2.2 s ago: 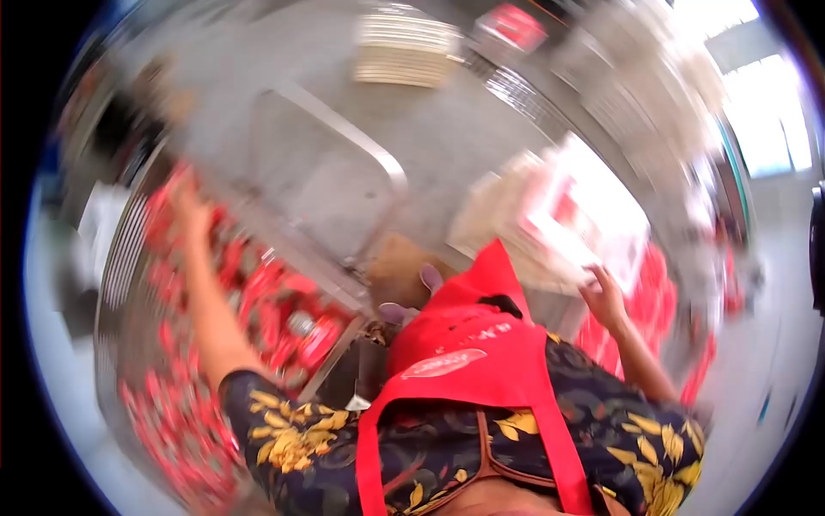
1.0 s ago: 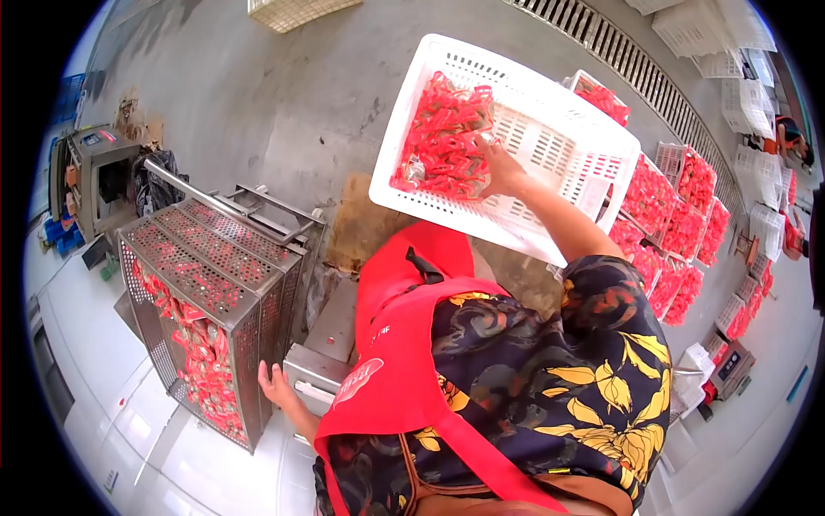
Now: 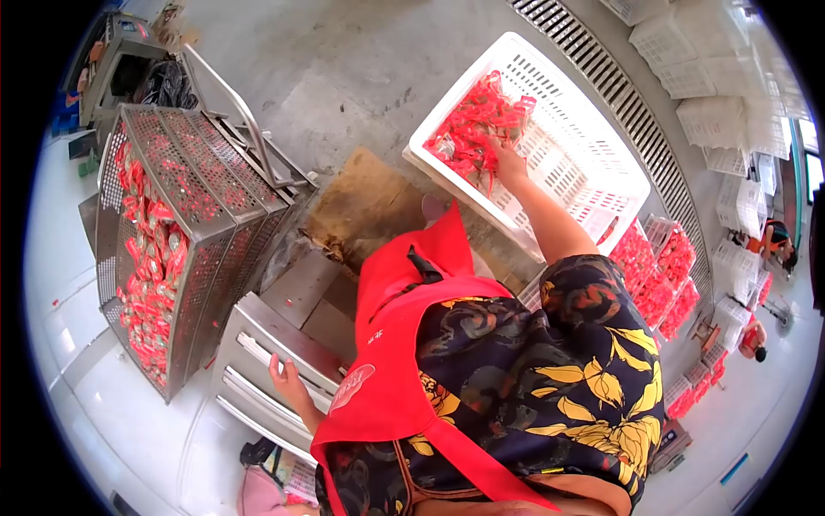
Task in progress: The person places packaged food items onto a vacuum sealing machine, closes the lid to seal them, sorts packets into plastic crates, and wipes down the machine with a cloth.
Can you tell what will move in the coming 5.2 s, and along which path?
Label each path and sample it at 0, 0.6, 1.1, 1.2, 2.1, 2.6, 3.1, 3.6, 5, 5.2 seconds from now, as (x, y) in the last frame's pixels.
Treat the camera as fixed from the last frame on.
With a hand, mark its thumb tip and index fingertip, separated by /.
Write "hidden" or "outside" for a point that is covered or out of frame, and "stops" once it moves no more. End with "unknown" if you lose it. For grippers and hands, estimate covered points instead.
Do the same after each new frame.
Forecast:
red food packet: hidden (536, 136) (327, 177) (282, 256) (326, 423) (293, 393) (304, 377) (299, 386) (274, 350) (264, 345)
red food packet: hidden hidden hidden hidden (339, 447) (304, 420) (303, 419) (297, 418) (307, 409) (307, 409)
red food packet: hidden hidden hidden hidden (341, 438) (330, 432) (325, 429) stops
left hand: (287, 361)/(273, 355) (302, 389)/(291, 383) (361, 391)/(349, 388) (371, 403)/(360, 401) (340, 425)/(330, 427) (304, 422)/(314, 411) (316, 426)/(316, 427) (291, 410)/(293, 415) (274, 373)/(274, 373) (265, 366)/(266, 366)
right hand: (501, 164)/(491, 147) (544, 144)/(537, 133) (326, 195)/(296, 205) (277, 278)/(261, 296) (330, 439)/(314, 452) (279, 419)/(284, 414) (291, 394)/(296, 388) (284, 392)/(288, 389) (252, 355)/(247, 359) (240, 350)/(234, 354)

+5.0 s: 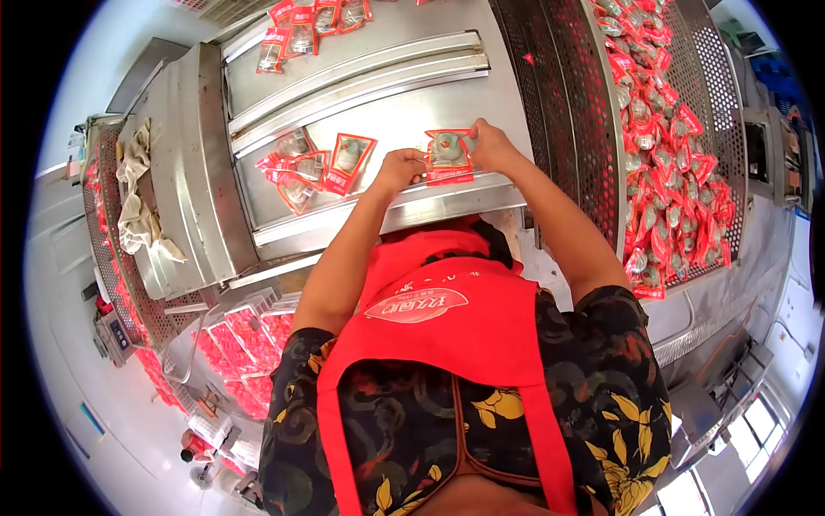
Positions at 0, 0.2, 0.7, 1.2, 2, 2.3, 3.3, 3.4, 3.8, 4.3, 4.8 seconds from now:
red food packet: (449, 155) (465, 154) (472, 158) (473, 158) (482, 161) (474, 164) stops
red food packet: (347, 163) (347, 163) (347, 163) (347, 163) (347, 163) (347, 163) (391, 158) (399, 160) (412, 166) (421, 162) (431, 166)
red food packet: (305, 169) (305, 169) (305, 169) (305, 169) (305, 169) (305, 169) (305, 169) (305, 169) (305, 169) (312, 165) (359, 161)
left hand: (430, 167)/(428, 163) (448, 166)/(447, 162) (455, 162)/(452, 168) (457, 161)/(452, 168) (456, 165)/(454, 169) (415, 152)/(413, 151) (372, 171)/(370, 161) (378, 173)/(378, 162) (391, 182)/(391, 172) (304, 167)/(300, 163) (346, 171)/(342, 169)
right hand: (474, 155)/(473, 135) (498, 157)/(500, 137) (504, 188)/(499, 182) (507, 194)/(501, 182) (505, 200)/(503, 189) (485, 197)/(486, 184) (409, 167)/(410, 158) (419, 169)/(418, 162) (429, 195)/(426, 190) (379, 199)/(381, 189) (361, 171)/(366, 165)

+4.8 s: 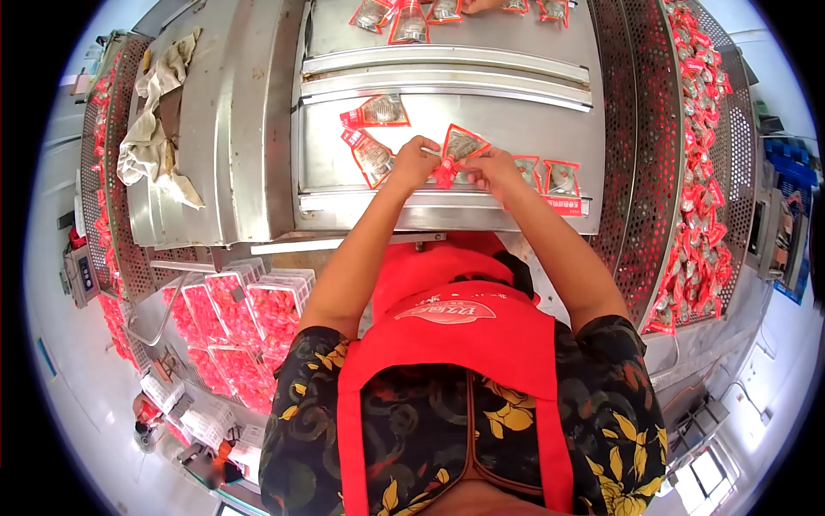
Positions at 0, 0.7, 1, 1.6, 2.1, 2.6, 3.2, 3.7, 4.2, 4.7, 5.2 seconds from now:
red food packet: (458, 151) (468, 172) (471, 176) (484, 174) stops
red food packet: (370, 156) (370, 156) (375, 154) (408, 170) (417, 158) (419, 172) (438, 172) stops
red food packet: (376, 112) (376, 112) (376, 112) (376, 112) (376, 112) (376, 112) (375, 153) (385, 151) (383, 167) (379, 175) (385, 177)
left hand: (443, 156)/(435, 152) (445, 179)/(442, 166) (384, 157)/(365, 150) (383, 172)/(390, 168) (391, 167)/(384, 142) (395, 178)/(390, 162) (361, 164)/(354, 158) (364, 162)/(363, 160) (350, 175)/(352, 174) (353, 185)/(344, 181) (394, 235)/(393, 228)
right hand: (463, 162)/(466, 157) (495, 179)/(501, 160) (481, 209)/(483, 201) (419, 165)/(418, 169) (431, 160)/(436, 143) (420, 205)/(419, 186) (378, 164)/(393, 155) (387, 162)/(406, 145) (404, 173)/(407, 150) (403, 190)/(406, 160) (560, 395)/(566, 391)

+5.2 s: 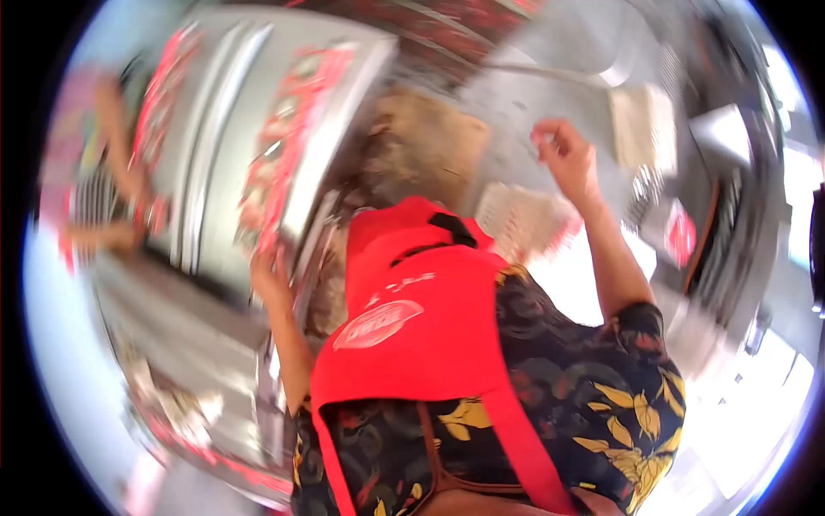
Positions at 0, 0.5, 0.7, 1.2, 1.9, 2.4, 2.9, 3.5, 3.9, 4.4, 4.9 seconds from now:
red food packet: hidden (601, 276) (586, 265) (596, 251) (301, 284) (236, 274) (232, 267) (244, 269) (229, 279) (243, 281) (245, 281)
left hand: (280, 249)/(278, 246) (388, 248)/(387, 242) (393, 262)/(393, 255) (385, 282)/(382, 275) (265, 289)/(296, 277) (211, 298)/(220, 276) (228, 294)/(220, 288) (237, 292)/(234, 294) (235, 296)/(223, 295) (305, 383)/(294, 380) (326, 402)/(318, 398)
right hand: (541, 141)/(538, 131) (593, 274)/(593, 273) (570, 261)/(578, 257) (605, 265)/(603, 258) (300, 307)/(280, 312) (224, 282)/(227, 274) (224, 256)/(217, 252) (235, 260)/(223, 254) (240, 284)/(226, 283) (259, 299)/(257, 300) (270, 261)/(259, 262)

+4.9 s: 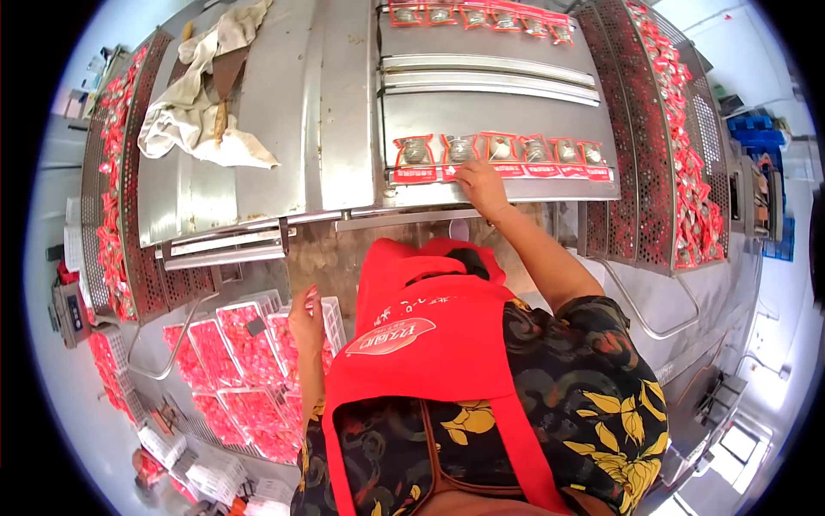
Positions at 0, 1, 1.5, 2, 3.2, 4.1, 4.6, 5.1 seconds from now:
steel vacuum sealer lid: (260, 114) (260, 114) (260, 114) (240, 121) (266, 85) (500, 87) (496, 86) (478, 74)
left hand: (318, 299)/(314, 288) (375, 307)/(371, 298) (359, 332)/(347, 323) (204, 270)/(193, 251) (186, 273)/(179, 268) (495, 236)/(487, 231) (500, 244)/(499, 229) (243, 314)/(235, 300)
right hand: (462, 183)/(459, 173) (580, 183)/(579, 169) (608, 190)/(605, 184) (576, 205)/(572, 200) (499, 312)/(499, 301) (582, 225)/(585, 216) (582, 224)/(580, 213) (283, 185)/(290, 149)

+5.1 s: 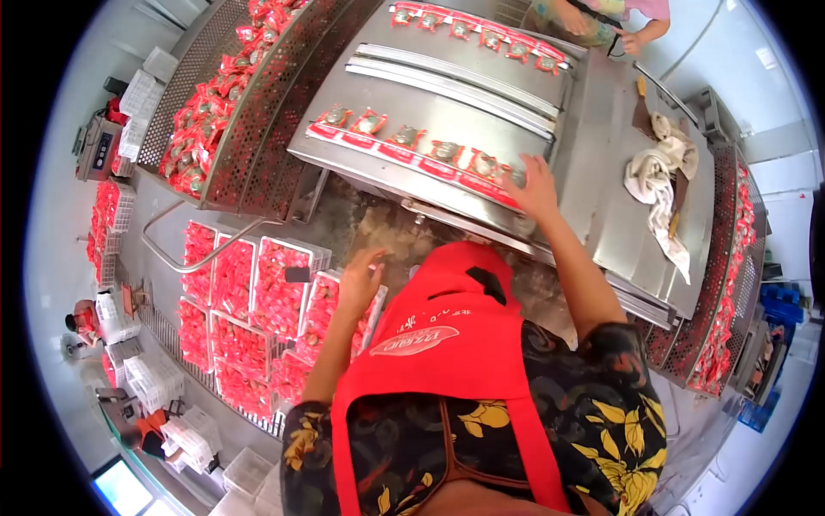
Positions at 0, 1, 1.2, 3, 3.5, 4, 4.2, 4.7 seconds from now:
bunch of red food packets: (423, 147) (423, 158) (427, 165) hidden hidden hidden hidden hidden
left hand: (383, 269)/(385, 252) (379, 99)/(368, 90) (404, 115)/(407, 125) (176, 137)/(170, 132) (236, 63)/(234, 56) (498, 246)/(508, 246) (535, 252)/(541, 256) (534, 320)/(535, 318)
right hand: (503, 182)/(521, 157) (451, 137)/(465, 138) (436, 121)/(444, 129) (285, 101)/(287, 73) (398, 289)/(412, 277) (477, 405)/(485, 403) (492, 459)/(497, 459) (507, 483)/(511, 499)

